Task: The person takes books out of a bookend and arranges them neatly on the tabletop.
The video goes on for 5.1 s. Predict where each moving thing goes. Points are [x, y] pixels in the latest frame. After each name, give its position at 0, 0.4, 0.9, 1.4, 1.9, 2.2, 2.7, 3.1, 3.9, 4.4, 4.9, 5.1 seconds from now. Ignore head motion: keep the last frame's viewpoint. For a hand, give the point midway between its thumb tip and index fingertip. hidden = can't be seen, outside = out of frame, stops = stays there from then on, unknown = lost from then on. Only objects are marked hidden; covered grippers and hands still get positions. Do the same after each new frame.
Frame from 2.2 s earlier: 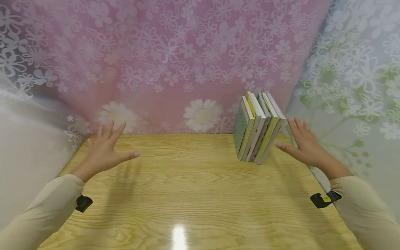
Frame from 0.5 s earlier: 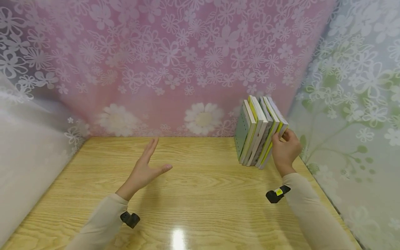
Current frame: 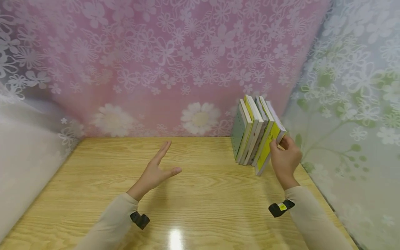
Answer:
yellow book with horse riders cover: [271, 138] [271, 138] [273, 142] [277, 151] [282, 159] [287, 166] [283, 177] [265, 182] [238, 183] [231, 184] [225, 183] [219, 182]
left hand: [180, 154] [190, 151] [204, 147] [215, 147] [227, 152] [232, 153] [242, 156] [240, 157] [226, 171] [221, 172] [216, 171] [210, 170]
right hand: [280, 137] [272, 140] [276, 146] [281, 154] [292, 166] [301, 172] [299, 179] [283, 180] [259, 176] [254, 177] [254, 172] [263, 165]

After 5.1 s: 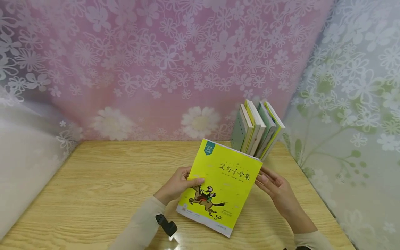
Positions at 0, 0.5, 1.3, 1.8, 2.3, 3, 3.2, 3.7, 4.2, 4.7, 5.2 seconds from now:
yellow book with horse riders cover: [220, 187] [189, 182] [132, 175] [116, 175] [112, 174] [111, 178] stops
yellow book with folk-tale couple cover: [272, 133] [272, 133] [272, 133] [272, 133] [272, 133] [273, 134] [272, 135] [272, 140] [269, 141] [273, 146] [275, 151]
left hand: [211, 175] [182, 172] [129, 167] [111, 168] [110, 170] [105, 176] [101, 175] [98, 173] [98, 172] [102, 162] [119, 153]
right hand: [264, 170] [276, 155] [284, 139] [280, 135] [280, 135] [281, 136] [281, 136] [283, 143] [271, 149] [272, 152] [275, 157]

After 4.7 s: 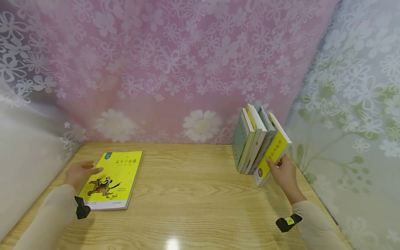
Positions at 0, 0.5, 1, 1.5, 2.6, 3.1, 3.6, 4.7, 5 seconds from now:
yellow book with folk-tale couple cover: [273, 149] [274, 153] [276, 159] [279, 162] [290, 176] [289, 182] [282, 185] [243, 186] [234, 186]
left hand: [104, 164] [121, 155] [142, 154] [160, 158] [193, 164] [208, 163] [222, 159] [224, 168] [221, 173]
right hand: [273, 156] [276, 161] [278, 167] [282, 171] [297, 186] [298, 190] [293, 191] [256, 188] [248, 187]

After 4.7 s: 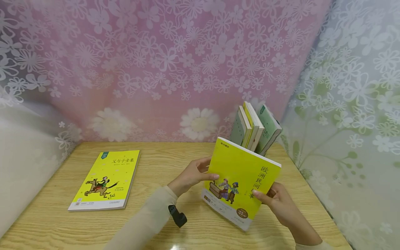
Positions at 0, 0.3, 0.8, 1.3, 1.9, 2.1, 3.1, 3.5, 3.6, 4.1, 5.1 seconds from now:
yellow book with folk-tale couple cover: [241, 183] [232, 183] [221, 185] [213, 183] [195, 178] [187, 175] [142, 171] [121, 171] [118, 171] [103, 171] [106, 175]
left hand: [222, 165] [219, 171] [210, 174] [203, 176] [185, 172] [177, 170] [133, 164] [112, 164] [109, 164] [95, 164] [104, 168]
right hand: [254, 185] [246, 183] [237, 182] [232, 183] [251, 174] [257, 170] [276, 153] [277, 148] [276, 147] [276, 141] [271, 137]

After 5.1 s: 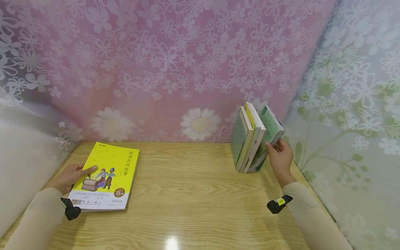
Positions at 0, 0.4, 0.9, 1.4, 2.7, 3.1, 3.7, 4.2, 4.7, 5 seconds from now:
green book with cat cover: [267, 137] [268, 137] [268, 137] [268, 137] [264, 144] [265, 145] [270, 152] [273, 159] [277, 166] [280, 172]
left hand: [103, 169] [99, 167] [96, 168] [96, 168] [95, 166] [101, 159] [117, 153] [134, 151] [147, 152] [153, 151]
right hand: [273, 139] [274, 139] [275, 139] [275, 139] [265, 149] [268, 151] [277, 158] [284, 164] [290, 172] [294, 177]

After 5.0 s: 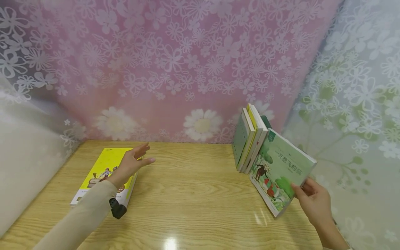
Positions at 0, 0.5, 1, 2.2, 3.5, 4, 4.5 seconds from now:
green book with cat cover: [281, 173] [282, 180] [270, 179] [219, 173] [200, 175] [196, 177] [181, 175]
left hand: [156, 150] [169, 151] [179, 152] [197, 161] [190, 176] [185, 178] [173, 175]
right hand: [295, 178] [298, 185] [287, 184] [239, 172] [226, 170] [233, 169] [254, 162]

